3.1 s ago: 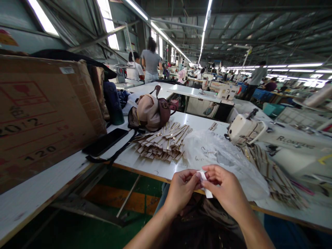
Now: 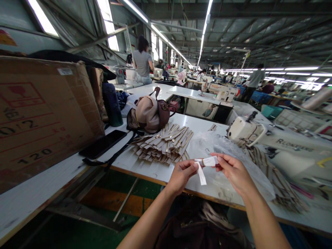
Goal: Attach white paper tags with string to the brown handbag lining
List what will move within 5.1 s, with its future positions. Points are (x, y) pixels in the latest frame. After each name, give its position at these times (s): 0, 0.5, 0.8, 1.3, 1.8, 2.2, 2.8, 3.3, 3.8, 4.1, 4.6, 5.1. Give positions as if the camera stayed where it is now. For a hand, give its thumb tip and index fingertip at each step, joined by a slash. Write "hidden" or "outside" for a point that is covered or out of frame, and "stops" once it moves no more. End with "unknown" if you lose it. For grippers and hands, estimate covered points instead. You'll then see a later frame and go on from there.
white paper tag: (201, 174) (200, 173) (198, 174) (193, 171) (192, 175) (191, 176) (196, 176) (197, 175) (195, 173) (195, 168) (218, 151) (213, 168)
bundle of white tags: (207, 162) (207, 162) (204, 166) (200, 169) (200, 171) (201, 171) (201, 169) (202, 169) (200, 168) (199, 164) (218, 157) (220, 156)
small white paper tag: hidden hidden hidden hidden hidden hidden hidden hidden hidden (203, 173) (229, 176) (232, 181)
left hand: (199, 165)/(201, 168) (198, 165)/(200, 167) (197, 165)/(200, 167) (195, 168)/(199, 167) (195, 170)/(196, 170) (195, 170)/(196, 170) (197, 168)/(200, 166) (196, 168)/(201, 164) (196, 166)/(201, 161) (194, 165)/(199, 160) (215, 148)/(216, 151) (210, 162)/(213, 165)
right hand: (217, 158)/(211, 154) (218, 160)/(213, 156) (214, 170)/(210, 167) (208, 181)/(208, 183) (209, 185)/(211, 188) (208, 189)/(213, 182) (204, 172)/(207, 175) (208, 171)/(207, 172) (204, 169)/(204, 175) (208, 171)/(203, 167) (232, 180)/(230, 180) (236, 183)/(235, 188)

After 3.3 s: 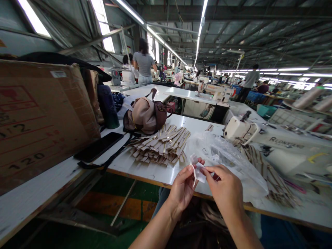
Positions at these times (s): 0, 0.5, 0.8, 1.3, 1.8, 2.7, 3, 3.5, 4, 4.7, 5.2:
white paper tag: (194, 174) (192, 173) (192, 167) (214, 151) (210, 167) (219, 183) (218, 189) (215, 187) (214, 192) (212, 198) (211, 197)
bundle of white tags: (198, 168) (196, 168) (195, 164) (213, 156) stops
small white paper tag: hidden hidden (199, 172) (224, 174) (227, 179) (225, 182) (220, 180) (221, 184) (216, 186) (213, 186) (212, 186)
left hand: (193, 167)/(198, 164) (193, 166)/(197, 161) (191, 164)/(196, 160) (212, 148)/(212, 150) (206, 161)/(210, 164) (216, 172)/(218, 175) (213, 179)/(216, 183) (205, 177)/(208, 177) (207, 182)/(211, 181) (211, 188)/(216, 187) (210, 188)/(214, 187)
right hand: (204, 170)/(204, 172) (201, 168)/(200, 174) (204, 170)/(200, 167) (227, 178)/(226, 178) (231, 181)/(230, 186) (226, 182)/(226, 188) (223, 185)/(222, 188) (226, 189)/(225, 194) (221, 191)/(218, 197) (216, 194)/(214, 197) (215, 194)/(213, 196)

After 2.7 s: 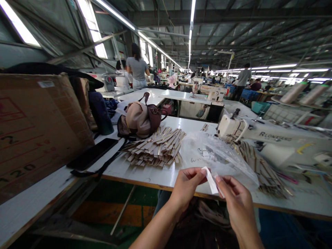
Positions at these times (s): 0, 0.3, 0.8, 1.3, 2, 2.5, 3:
white paper tag: (211, 181) (210, 186) (207, 184) (206, 189) (204, 195) (203, 194) (203, 189)
small white paper tag: (216, 178) (212, 177) (212, 181) (208, 183) (205, 184) (204, 184) hidden
left hand: (207, 170)/(210, 172) (204, 177)/(208, 180) (197, 175)/(201, 175) (199, 180)/(203, 179) (203, 186)/(208, 184) (202, 186)/(207, 185) (201, 185)/(205, 186)
right hand: (218, 179)/(218, 184) (214, 181)/(214, 185) (217, 185)/(217, 190) (212, 187)/(210, 194) (207, 191)/(206, 194) (207, 191)/(205, 193) (208, 190)/(207, 184)

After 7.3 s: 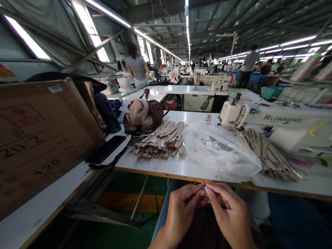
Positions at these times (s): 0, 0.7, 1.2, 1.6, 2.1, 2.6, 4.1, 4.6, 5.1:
white paper tag: (205, 188) (212, 192) (217, 194) (212, 193) (218, 199) (221, 201) (212, 193) (222, 209) (232, 214)
left hand: (205, 193)/(208, 188) (211, 194)/(210, 193) (218, 195)/(218, 195) (213, 188)/(217, 193) (220, 193)/(224, 198) (225, 194)/(226, 199) (212, 191)/(212, 196) (219, 204)/(223, 209) (232, 209)/(233, 217)
right hand: (210, 193)/(207, 190) (220, 195)/(214, 196) (224, 196)/(220, 199) (222, 198)/(217, 190) (224, 194)/(219, 192) (227, 193)/(222, 192) unknown

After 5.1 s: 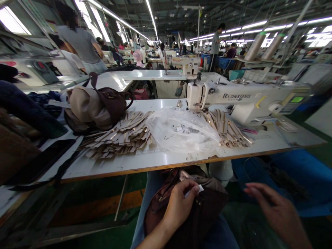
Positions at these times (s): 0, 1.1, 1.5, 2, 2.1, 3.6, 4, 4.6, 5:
white paper tag: (198, 190) (187, 192) (194, 196) (192, 203) (192, 203) (187, 199) (187, 198) (188, 200) (187, 201)
brown handbag with beige lining: (188, 206) (184, 217) (188, 218) (190, 221) (189, 221) (190, 218) stops
left hand: (197, 185)/(199, 191) (187, 189)/(190, 194) (190, 197)/(198, 201) (188, 203)/(195, 206) (187, 203)/(194, 206) (188, 195)/(192, 201) (188, 195)/(192, 200) (189, 196)/(193, 200) (189, 198)/(193, 203)
right hand: (255, 189)/(250, 186) (203, 183)/(197, 183) (202, 187)/(197, 185) (201, 187)/(193, 192) (200, 187)/(192, 191) (195, 187)/(192, 191) (194, 188)/(192, 191) (192, 191)/(192, 194) (192, 191)/(191, 194)

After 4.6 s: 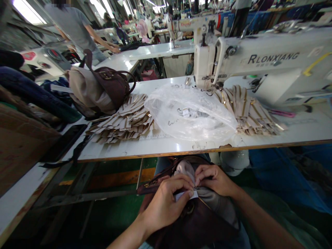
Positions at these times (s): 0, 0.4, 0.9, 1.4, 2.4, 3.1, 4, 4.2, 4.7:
white paper tag: (189, 195) (189, 197) (189, 197) (189, 196) (188, 194) (191, 194) (199, 192) (199, 195) (196, 205)
brown handbag with beige lining: (193, 209) (193, 210) (194, 211) (194, 210) (193, 211) (188, 228) stops
left hand: (191, 191)/(195, 197) (191, 194)/(196, 199) (191, 193)/(195, 199) (192, 192)/(195, 197) (191, 191)/(194, 197) (192, 191)/(196, 195) (198, 195)/(200, 197) (204, 201)/(204, 202) (202, 195)/(202, 198)
right hand: (196, 184)/(195, 188) (196, 185)/(195, 188) (196, 184)/(195, 187) (196, 187)/(195, 188) (197, 183)/(196, 185) (219, 198)/(213, 201) (204, 197)/(201, 192) (203, 199)/(202, 198) (206, 201)/(202, 196)

